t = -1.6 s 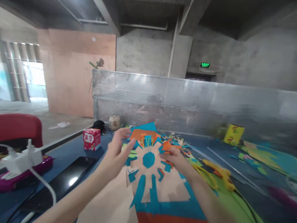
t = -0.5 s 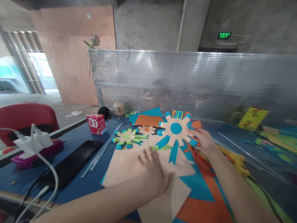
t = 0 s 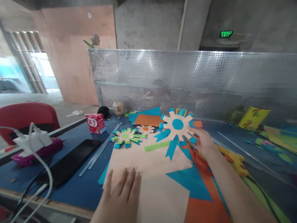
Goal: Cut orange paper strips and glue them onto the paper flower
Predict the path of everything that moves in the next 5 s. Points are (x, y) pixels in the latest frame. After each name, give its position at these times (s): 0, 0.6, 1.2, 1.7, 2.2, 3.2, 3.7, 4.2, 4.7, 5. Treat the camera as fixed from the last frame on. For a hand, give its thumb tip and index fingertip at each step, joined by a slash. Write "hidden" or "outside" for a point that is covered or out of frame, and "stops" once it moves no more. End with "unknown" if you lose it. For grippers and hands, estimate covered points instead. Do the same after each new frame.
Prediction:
beige, blue and orange paper flower: (178, 125) (177, 126) (185, 121) (203, 112) (203, 112) (200, 114) stops
large beige paper sheet: (148, 199) (127, 204) (130, 183) stops
small blue paper scrap: hidden (134, 160) (134, 160) (134, 160) (134, 160) (134, 160) (134, 160) (134, 160) (154, 143) hidden
left hand: (138, 208)/(141, 175) (125, 181)/(121, 166) (136, 156)/(130, 159) (167, 124)/(164, 126) (177, 134)/(172, 123) (154, 139)/(145, 142) unknown
right hand: (187, 128)/(191, 130) (187, 129)/(190, 129) (195, 126)/(197, 125) (212, 121)/(214, 122) stops

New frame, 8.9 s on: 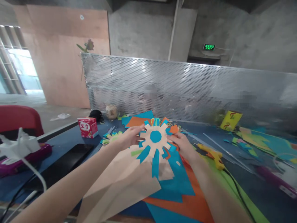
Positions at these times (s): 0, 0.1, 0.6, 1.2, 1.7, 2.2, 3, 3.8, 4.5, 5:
beige, blue and orange paper flower: (155, 136) (154, 139) (148, 149) (146, 153) (147, 152) (147, 155) (147, 154) (146, 155) (150, 144) (149, 141)
left hand: (144, 125)/(147, 129) (147, 133)/(145, 133) (139, 131)/(141, 133) (138, 131)/(140, 135) (135, 128)/(137, 133) (138, 133)/(140, 137) (138, 136)/(140, 132) (138, 135)/(140, 133) (129, 124)/(139, 137) (133, 144)/(137, 128)
right hand: (167, 136)/(167, 136) (165, 137)/(164, 136) (159, 142)/(159, 139) (158, 147)/(158, 142) (159, 145)/(159, 141) (158, 146)/(157, 143) (158, 147)/(158, 144) (158, 147)/(157, 143) (162, 158)/(154, 155) (158, 167)/(152, 163)

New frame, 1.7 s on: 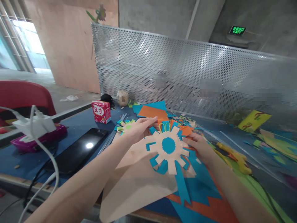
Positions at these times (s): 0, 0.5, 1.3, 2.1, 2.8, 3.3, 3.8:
beige, blue and orange paper flower: (168, 146) (167, 148) (167, 147) (167, 149) (177, 138) (176, 134) (178, 133)
left hand: (158, 117)/(158, 124) (159, 123)/(159, 128) (158, 127)/(159, 123) (159, 126)/(160, 124) (152, 113)/(160, 129) (160, 137)/(159, 119) (162, 128)/(163, 119)
right hand: (182, 139)/(180, 134) (181, 140)/(178, 137) (181, 141)/(178, 137) (180, 142)/(178, 137) (194, 157)/(185, 152) (189, 166)/(180, 160) (191, 165)/(183, 161)

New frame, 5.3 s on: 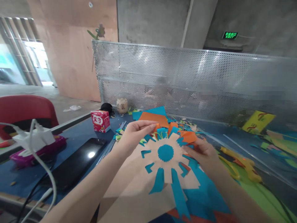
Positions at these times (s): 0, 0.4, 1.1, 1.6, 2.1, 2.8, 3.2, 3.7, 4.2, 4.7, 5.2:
beige, blue and orange paper flower: (165, 152) (165, 153) (180, 143) (182, 139) (186, 139) (186, 126) (174, 134) (166, 139) (161, 144) (173, 134) (180, 131)
left hand: (156, 126)/(157, 124) (154, 125)/(156, 123) (159, 133)/(162, 130) (163, 144)/(166, 131) (160, 138)/(164, 132) (151, 124)/(150, 120) (150, 128)/(147, 125) (149, 120)/(153, 121) (151, 123)/(152, 123) (149, 126)/(146, 123) (146, 124)/(143, 123)
right hand: (182, 146)/(180, 143) (183, 147)/(180, 142) (191, 162)/(185, 164) (189, 160)/(186, 169) (202, 176)/(189, 172) (201, 132)/(209, 124) (188, 138)/(189, 133) (178, 138)/(180, 131) (171, 138)/(175, 131) (187, 133)/(189, 129) (195, 131)/(198, 128)

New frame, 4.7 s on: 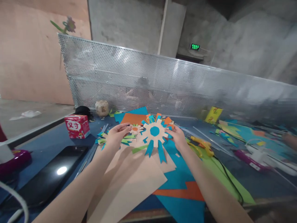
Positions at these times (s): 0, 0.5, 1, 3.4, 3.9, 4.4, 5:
beige, blue and orange paper flower: (155, 131) (160, 128) (171, 121) (149, 150) stops
square orange paper sheet: (134, 119) (134, 119) (134, 119) (134, 119) (135, 118) (138, 105) (146, 129)
red and yellow scissors: (194, 147) (194, 147) (194, 147) (185, 139) (183, 129) (187, 124) (177, 129)
left hand: (132, 127)/(130, 124) (129, 125)/(127, 125) (129, 124)/(128, 124) (131, 114)/(128, 114) (131, 113)/(129, 114) (135, 100)/(136, 102) (144, 135)/(145, 136)
right hand: (165, 129)/(167, 126) (171, 126)/(173, 124) (183, 121)/(190, 119) (183, 134)/(193, 134) (179, 127)/(188, 127) (180, 121)/(183, 124) (165, 130)/(170, 129)

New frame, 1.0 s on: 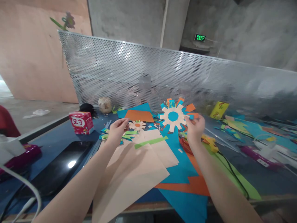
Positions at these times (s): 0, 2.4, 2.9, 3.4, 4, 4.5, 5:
beige, blue and orange paper flower: (173, 116) (150, 146) stops
square orange paper sheet: (139, 116) (139, 116) (137, 115) (140, 101) (149, 125) (134, 105) (127, 94)
red and yellow scissors: (185, 143) (189, 134) (187, 124) (191, 119) (180, 125) hidden hidden
left hand: (130, 119)/(130, 120) (133, 111)/(130, 111) (133, 109)/(131, 111) (137, 96)/(138, 97) (145, 131)/(146, 131) (124, 118)/(122, 112) (112, 113)/(108, 105)
right hand: (186, 117)/(193, 114) (186, 130)/(197, 130) (182, 123)/(191, 122) (183, 117)/(186, 120) (167, 126)/(172, 125) unknown

